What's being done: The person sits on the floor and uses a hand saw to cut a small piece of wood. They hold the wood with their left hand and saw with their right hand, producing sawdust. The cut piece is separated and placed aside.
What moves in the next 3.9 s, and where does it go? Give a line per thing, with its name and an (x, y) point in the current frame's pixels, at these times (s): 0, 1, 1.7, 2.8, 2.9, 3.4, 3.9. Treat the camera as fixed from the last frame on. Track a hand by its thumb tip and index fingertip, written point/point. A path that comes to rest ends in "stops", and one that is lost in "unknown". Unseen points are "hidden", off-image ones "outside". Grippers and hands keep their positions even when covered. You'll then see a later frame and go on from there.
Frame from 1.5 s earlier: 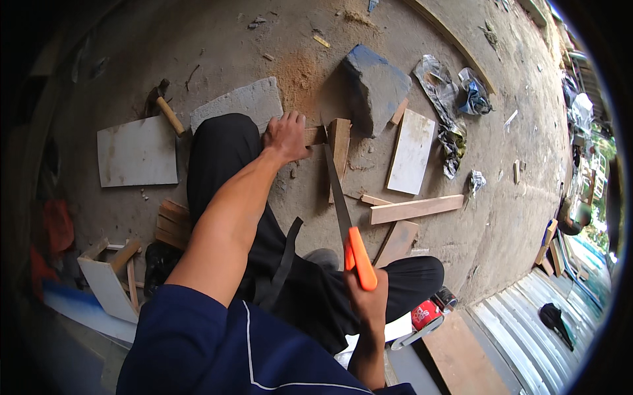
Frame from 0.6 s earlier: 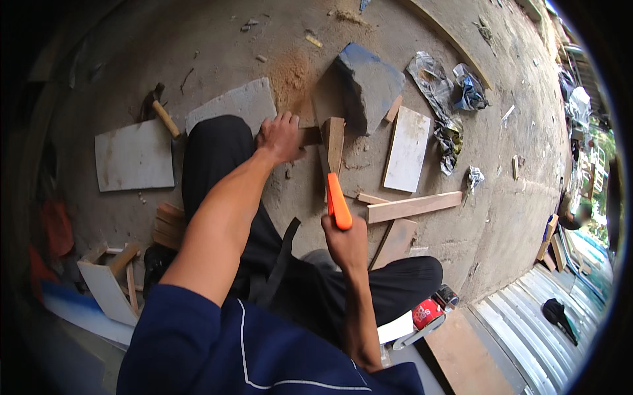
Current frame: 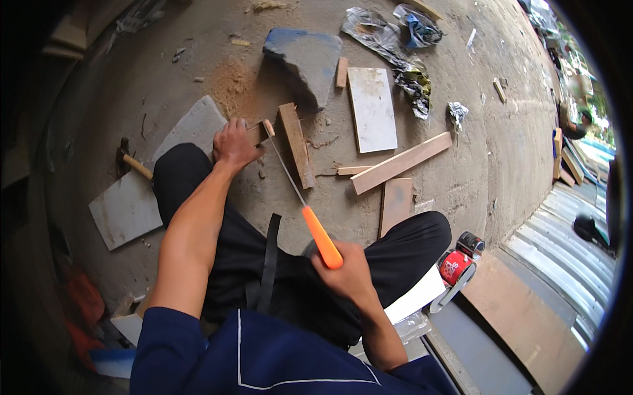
hand saw with orange handle: (303, 201) (293, 190) (148, 212) (157, 210) (162, 240) (142, 175) (196, 190)
short brown wood plank: (256, 132) (250, 126) (162, 162) (164, 162) (164, 163) (158, 147) (198, 140)
left hand: (261, 151)/(245, 128) (255, 141)/(239, 119) (164, 174)/(152, 155) (167, 174)/(154, 155) (166, 176)/(153, 157) (158, 160)/(148, 141) (197, 154)/(186, 132)
right hand: (313, 256)/(318, 252) (302, 249)/(312, 251) (154, 258)/(168, 266) (166, 257)/(177, 262) (166, 276)/(177, 281) (151, 223)/(162, 229) (202, 243)/(213, 246)

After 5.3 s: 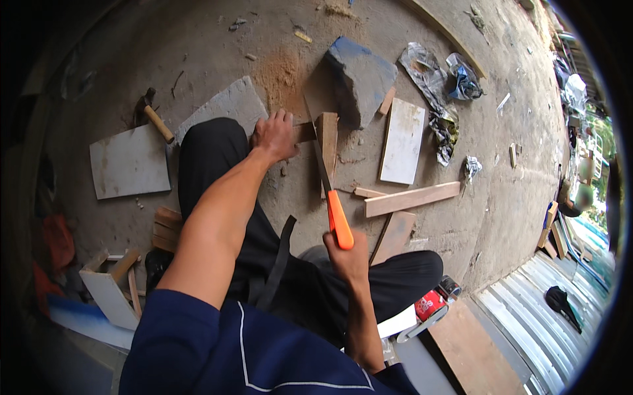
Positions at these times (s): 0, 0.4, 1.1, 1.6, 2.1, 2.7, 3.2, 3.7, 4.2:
hand saw with orange handle: (327, 185) (346, 198) (352, 195) (360, 220) (353, 167) (373, 224) (423, 186) (448, 219) (457, 211)
short brown wood plank: (301, 132) (312, 135) (316, 135) (320, 143) (321, 138) (328, 142) (377, 146) (394, 156) (404, 155)
left hand: (295, 149)/(289, 122) (305, 145)/(300, 120) (311, 148)/(306, 123) (315, 155)/(310, 130) (315, 150)/(310, 126) (323, 155)/(318, 128) (370, 163)/(368, 136) (390, 169)/(389, 146) (399, 167)/(399, 145)
right hand: (330, 236)/(335, 243) (346, 241)/(348, 242) (351, 237)/(354, 240) (357, 257)/(358, 258) (354, 228)/(357, 230) (373, 268)/(374, 268) (420, 236)/(421, 239) (447, 252)/(446, 252) (455, 252)/(455, 250)

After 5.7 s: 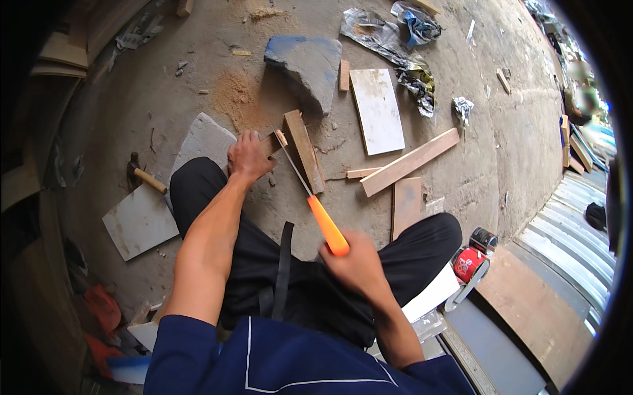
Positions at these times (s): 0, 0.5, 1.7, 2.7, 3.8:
hand saw with orange handle: (308, 190) (217, 170) (177, 235) (234, 314) (128, 161)
short brown wood plank: (269, 144) (225, 144) (184, 189) (214, 234) (167, 119)
left hand: (271, 158)/(257, 136) (224, 156)/(211, 136) (187, 203)/(172, 182) (200, 228)/(167, 206) (151, 106)/(155, 114)
right hand: (322, 244)/(331, 244) (228, 224)/(241, 225) (191, 276)/(203, 282) (248, 339)/(259, 337) (119, 209)/(132, 218)

